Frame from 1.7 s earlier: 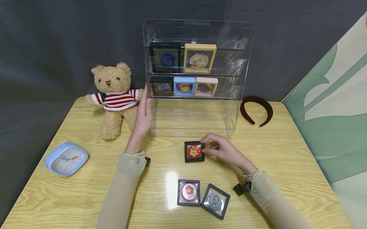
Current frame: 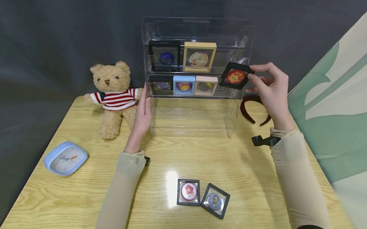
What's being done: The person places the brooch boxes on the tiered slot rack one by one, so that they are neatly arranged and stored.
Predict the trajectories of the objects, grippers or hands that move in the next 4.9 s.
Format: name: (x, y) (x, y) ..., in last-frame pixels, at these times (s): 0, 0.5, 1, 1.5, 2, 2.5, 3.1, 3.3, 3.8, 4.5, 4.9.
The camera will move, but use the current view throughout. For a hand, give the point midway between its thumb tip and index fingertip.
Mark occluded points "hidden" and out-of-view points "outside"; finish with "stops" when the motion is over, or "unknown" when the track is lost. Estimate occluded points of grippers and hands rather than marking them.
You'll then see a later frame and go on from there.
black box with red and yellow brooch: (236, 76) (233, 74) (230, 75) (227, 80) (226, 83) stops
right hand: (253, 73) (249, 69) (244, 69) (242, 73) (239, 75) (239, 75) (239, 79) (239, 80) (250, 85) (243, 147) (232, 175)

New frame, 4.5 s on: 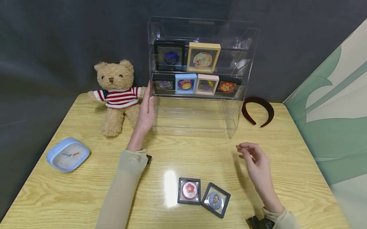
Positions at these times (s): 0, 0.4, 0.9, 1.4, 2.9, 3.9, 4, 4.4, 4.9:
black box with blue portrait brooch: (216, 200) (216, 200) (216, 200) (218, 194) (229, 156) (215, 126) (213, 125) (206, 119) (192, 110)
right hand: (244, 148) (233, 175) (222, 198) (225, 196) (242, 156) (228, 125) (227, 124) (220, 117) (205, 108)

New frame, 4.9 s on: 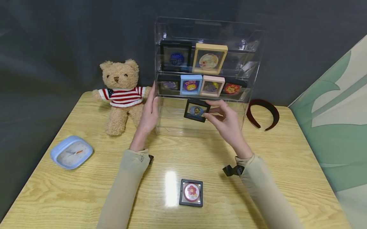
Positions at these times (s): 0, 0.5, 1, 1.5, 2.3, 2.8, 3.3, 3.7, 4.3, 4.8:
black box with blue portrait brooch: (197, 111) (185, 104) (175, 104) (172, 108) stops
right hand: (210, 109) (197, 102) (186, 102) (183, 105) (184, 105) (200, 104) (221, 138) (223, 161) (207, 187) (203, 192)

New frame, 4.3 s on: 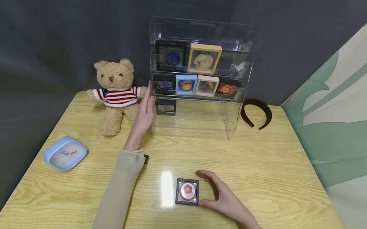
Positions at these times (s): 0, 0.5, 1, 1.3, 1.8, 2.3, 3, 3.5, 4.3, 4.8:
black box with red flower on white brooch: (187, 191) (187, 190) (189, 187) (190, 186) (195, 176) (195, 172) (205, 146) (206, 131) (197, 101) (191, 102)
right hand: (202, 186) (199, 190) (200, 186) (200, 186) (204, 179) (206, 172) (217, 146) (219, 130) (210, 100) (201, 100)

